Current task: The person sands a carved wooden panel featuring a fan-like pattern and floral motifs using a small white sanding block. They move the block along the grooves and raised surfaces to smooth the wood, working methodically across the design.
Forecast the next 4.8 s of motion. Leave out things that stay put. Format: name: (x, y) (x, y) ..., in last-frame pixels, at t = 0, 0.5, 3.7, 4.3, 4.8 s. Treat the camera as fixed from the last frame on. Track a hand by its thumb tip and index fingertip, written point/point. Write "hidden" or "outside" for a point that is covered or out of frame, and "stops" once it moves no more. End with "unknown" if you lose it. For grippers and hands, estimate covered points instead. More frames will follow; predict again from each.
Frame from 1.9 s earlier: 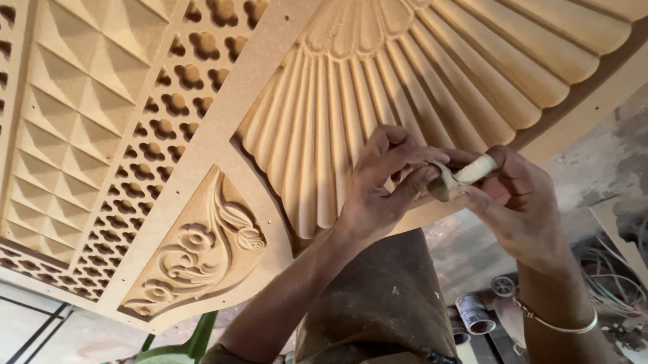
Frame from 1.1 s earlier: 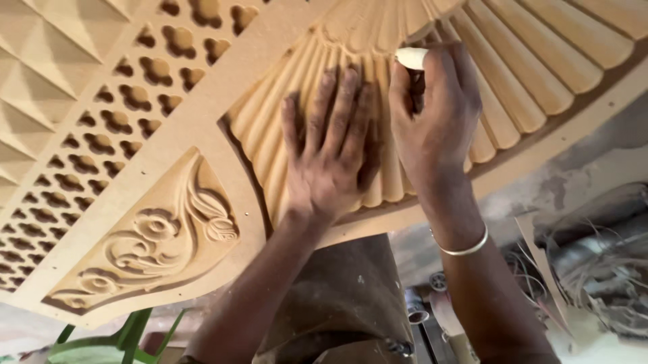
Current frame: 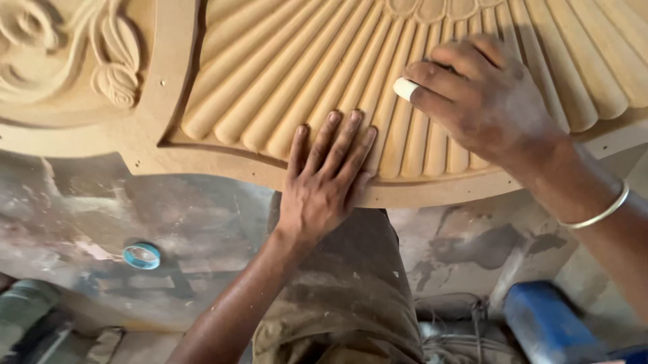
small folded piece of sandpaper: hidden (387, 106) (321, 156) (331, 155) (354, 92)
left hand: (367, 178)/(370, 138) (321, 154)/(309, 121) unknown
right hand: (427, 105)/(416, 102) (390, 171)/(370, 163) (327, 166)/(321, 169) (343, 167)/(329, 171) (362, 109)/(347, 106)

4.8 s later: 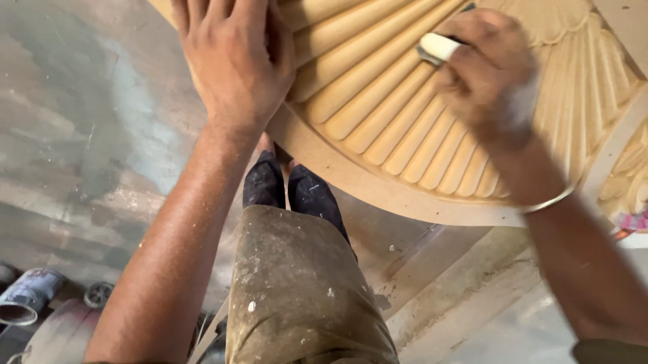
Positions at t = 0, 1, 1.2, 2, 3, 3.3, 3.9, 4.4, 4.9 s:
small folded piece of sandpaper: (431, 53) hidden hidden hidden hidden (377, 93) (348, 88) (367, 67) hidden
left hand: (264, 25)/outside (339, 116)/(345, 28) (318, 118)/(336, 51) (343, 38)/(371, 37) (349, 51)/(377, 108) (355, 89)/(371, 127) (300, 62)/(334, 115) (322, 75)/(364, 107) (372, 90)/(392, 126)
right hand: (422, 77)/(415, 64) (353, 107)/(346, 95) (367, 76)/(361, 64) (511, 61)/(543, 42) (482, 118)/(492, 106) (485, 116)/(495, 102) (472, 114)/(462, 115) (464, 121)/(463, 117) (479, 124)/(490, 115)

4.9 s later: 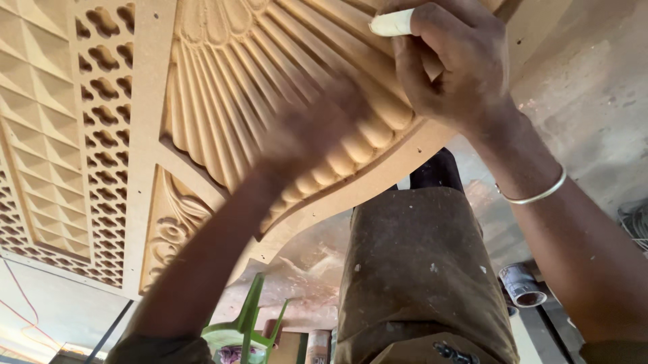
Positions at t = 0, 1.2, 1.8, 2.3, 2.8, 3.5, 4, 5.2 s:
small folded piece of sandpaper: hidden (391, 122) (336, 31) (316, 56) (301, 15) outside outside (344, 139)
left hand: (351, 123)/(388, 112) (368, 108)/(376, 96) (297, 81)/(262, 50) (291, 86)/(259, 49) (285, 83)/(254, 47) (278, 87)/(251, 51) (281, 101)/(254, 80) unknown
right hand: (401, 10)/(383, 12) (392, 59)/(383, 18) (334, 40)/(343, 26) (282, 17)/(281, 8) (261, 4)/outside (335, 0)/outside outside/(373, 30) (353, 145)/(350, 145)

